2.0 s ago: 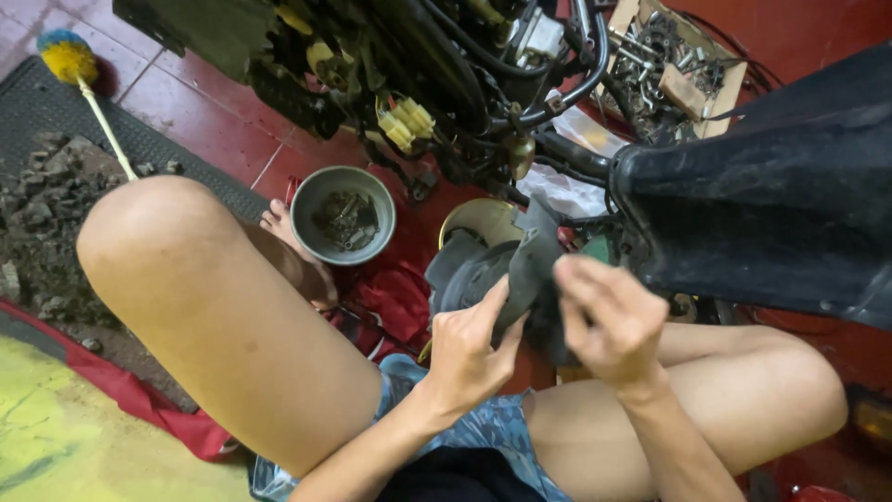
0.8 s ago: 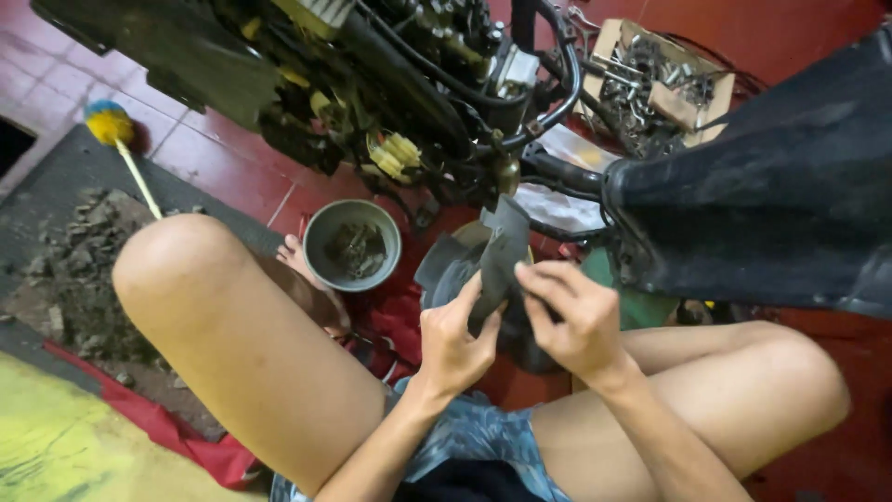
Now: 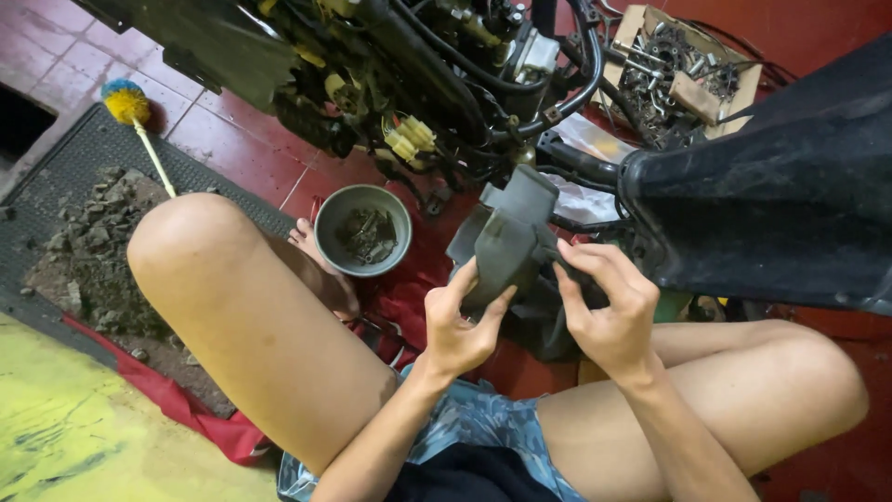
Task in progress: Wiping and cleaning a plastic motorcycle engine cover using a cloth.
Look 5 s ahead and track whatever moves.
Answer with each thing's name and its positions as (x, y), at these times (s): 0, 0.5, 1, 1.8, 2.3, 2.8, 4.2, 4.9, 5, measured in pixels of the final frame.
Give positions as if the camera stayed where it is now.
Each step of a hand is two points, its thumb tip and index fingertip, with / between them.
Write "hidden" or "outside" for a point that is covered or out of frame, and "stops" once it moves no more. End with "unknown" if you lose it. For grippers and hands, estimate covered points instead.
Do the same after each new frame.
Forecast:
gray plastic engine fan cover: (505, 240) (503, 250) (501, 252) (495, 237) (503, 247) (524, 253) (482, 241) stops
dark cloth: (546, 310) (551, 315) (550, 317) (549, 311) (562, 315) (561, 311) (524, 313) stops
left hand: (514, 289)/(495, 253) (511, 296)/(501, 258) (510, 295)/(504, 254) (505, 291)/(498, 252) (515, 299)/(508, 261) (534, 317)/(509, 240) (518, 283)/(522, 278) (515, 282)/(522, 265) (517, 286)/(521, 270)
right hand: (556, 260)/(554, 250) (565, 271)/(557, 263) (563, 257)/(556, 249) (553, 264)/(550, 257) (572, 260)/(567, 254) (571, 235)/(573, 214) (538, 274)/(522, 269) (530, 281)/(513, 278) (537, 278)/(520, 274)

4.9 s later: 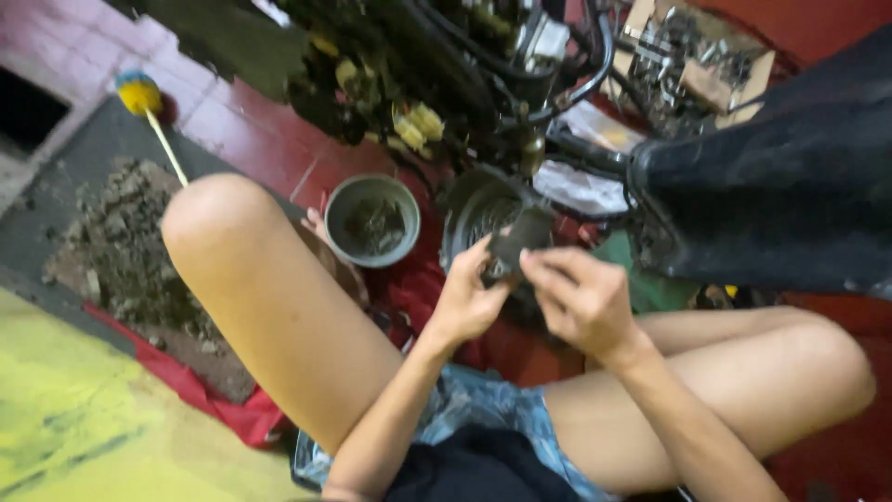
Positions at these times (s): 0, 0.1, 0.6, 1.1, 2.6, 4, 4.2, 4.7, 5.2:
gray plastic engine fan cover: (498, 226) (497, 228) (495, 225) (494, 225) (493, 224) (622, 167) (597, 146) (581, 147) (570, 147)
dark cloth: (527, 307) (531, 309) (532, 311) (530, 311) (527, 311) (621, 285) (598, 301) (580, 305) (572, 308)
left hand: (524, 272)/(531, 254) (526, 276)/(530, 260) (524, 275)/(531, 258) (520, 275)/(524, 253) (517, 273)/(520, 243) (650, 234)/(649, 212) (623, 227)/(639, 183) (617, 233)/(655, 185) (599, 233)/(652, 159)
right hand: (539, 271)/(522, 268) (545, 269)/(528, 264) (542, 272)/(526, 270) (540, 274)/(525, 269) (538, 266)/(522, 257) (679, 188)/(676, 168) (645, 216)/(635, 204) (612, 234)/(606, 224) (615, 225)/(611, 213)

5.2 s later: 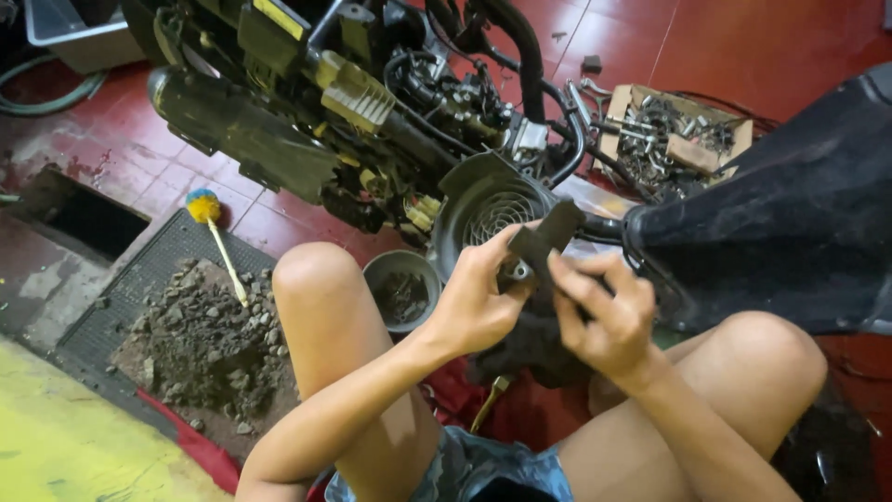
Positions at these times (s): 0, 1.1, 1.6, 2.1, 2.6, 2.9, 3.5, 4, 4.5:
gray plastic engine fan cover: (499, 219) (505, 217) (507, 212) (514, 215) (515, 230) (537, 242) (530, 243) (516, 239) (512, 239)
dark cloth: (530, 349) (544, 345) (544, 350) (545, 345) (553, 338) (560, 341) (551, 345) (557, 341) (550, 343)
left hand: (538, 282)/(558, 221) (537, 278)/(561, 225) (535, 281)/(562, 232) (536, 283)/(564, 229) (558, 285)/(569, 239) (565, 297)/(580, 254) (558, 288)/(572, 248) (548, 288)/(561, 242) (540, 290)/(563, 253)
right hand: (559, 275)/(547, 265) (565, 263)/(558, 252) (566, 276)/(557, 269) (562, 280)/(551, 270) (583, 254)/(578, 243) (593, 279)/(591, 271) (574, 278)/(571, 270) (582, 263)/(578, 254) (568, 274)/(559, 264)

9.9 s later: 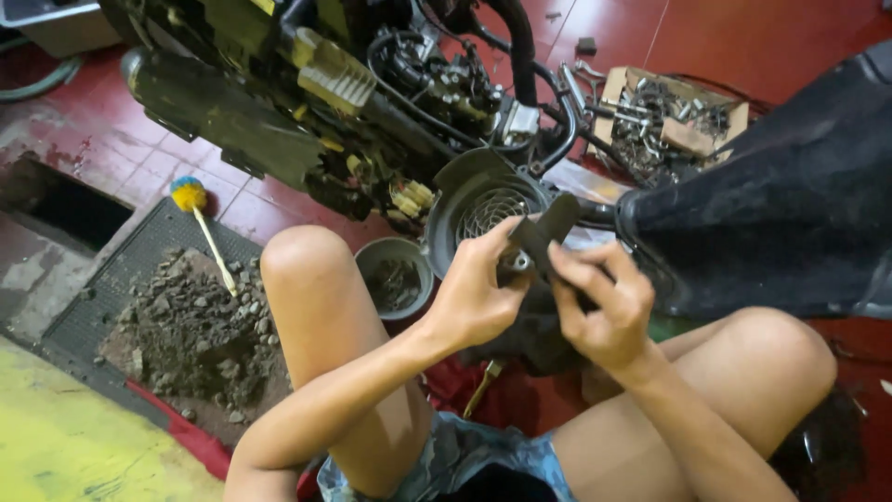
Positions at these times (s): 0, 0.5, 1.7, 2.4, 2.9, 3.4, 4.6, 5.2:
gray plastic engine fan cover: (496, 211) (507, 221) (504, 248) (507, 229) (506, 233) (517, 244) (514, 241) (540, 289)
dark cloth: (537, 335) (559, 335) (562, 333) (543, 336) (539, 334) (561, 328) (564, 324) (574, 350)
left hand: (528, 276)/(551, 228) (553, 299)/(576, 203) (531, 315)/(534, 200) (538, 277)/(543, 233) (525, 280)/(533, 233) (504, 215)/(502, 192) (459, 195)/(482, 179) (545, 278)/(556, 217)
right hand: (555, 264)/(547, 254) (583, 264)/(578, 254) (591, 266)/(600, 242) (570, 265)/(562, 259) (557, 271)/(546, 260) (615, 240)/(631, 216) (606, 260)/(617, 234) (579, 256)/(579, 243)

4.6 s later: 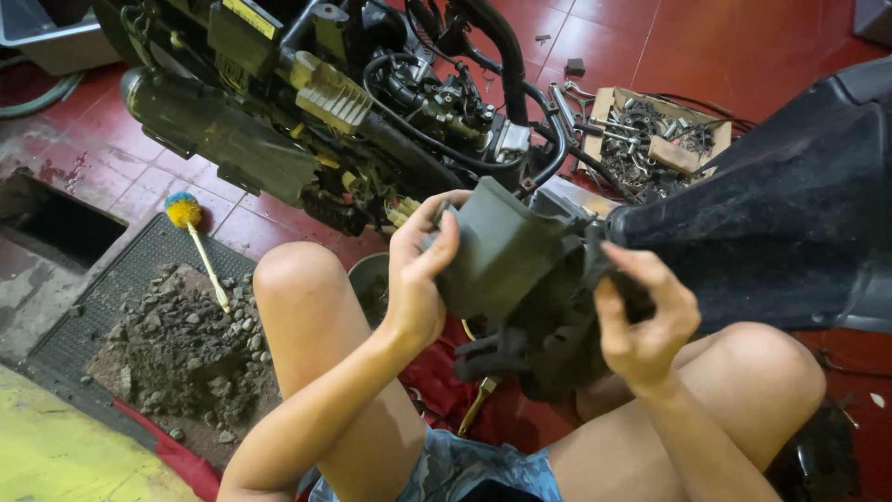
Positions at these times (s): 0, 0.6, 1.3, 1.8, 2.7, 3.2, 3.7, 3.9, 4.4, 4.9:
gray plastic engine fan cover: (505, 254) (530, 300) (537, 191) (541, 214) (530, 218) stops
dark cloth: (555, 335) (565, 360) (548, 333) (543, 346) (514, 346) stops
left hand: (450, 209)/(473, 194) (534, 289)/(544, 230) (496, 255)/(488, 221) (531, 319)/(536, 238) (523, 304)/(511, 268) (515, 305)/(508, 271) (514, 311)/(505, 274) (513, 315)/(502, 277) (516, 310)/(499, 272) (522, 313)/(503, 274)
right hand: (594, 271)/(604, 246) (568, 268)/(568, 255) (601, 241)/(596, 233) (612, 242)/(607, 235) (543, 280)/(534, 267) (547, 283)/(532, 271) (544, 286)/(534, 271) (543, 294)/(530, 281) stops

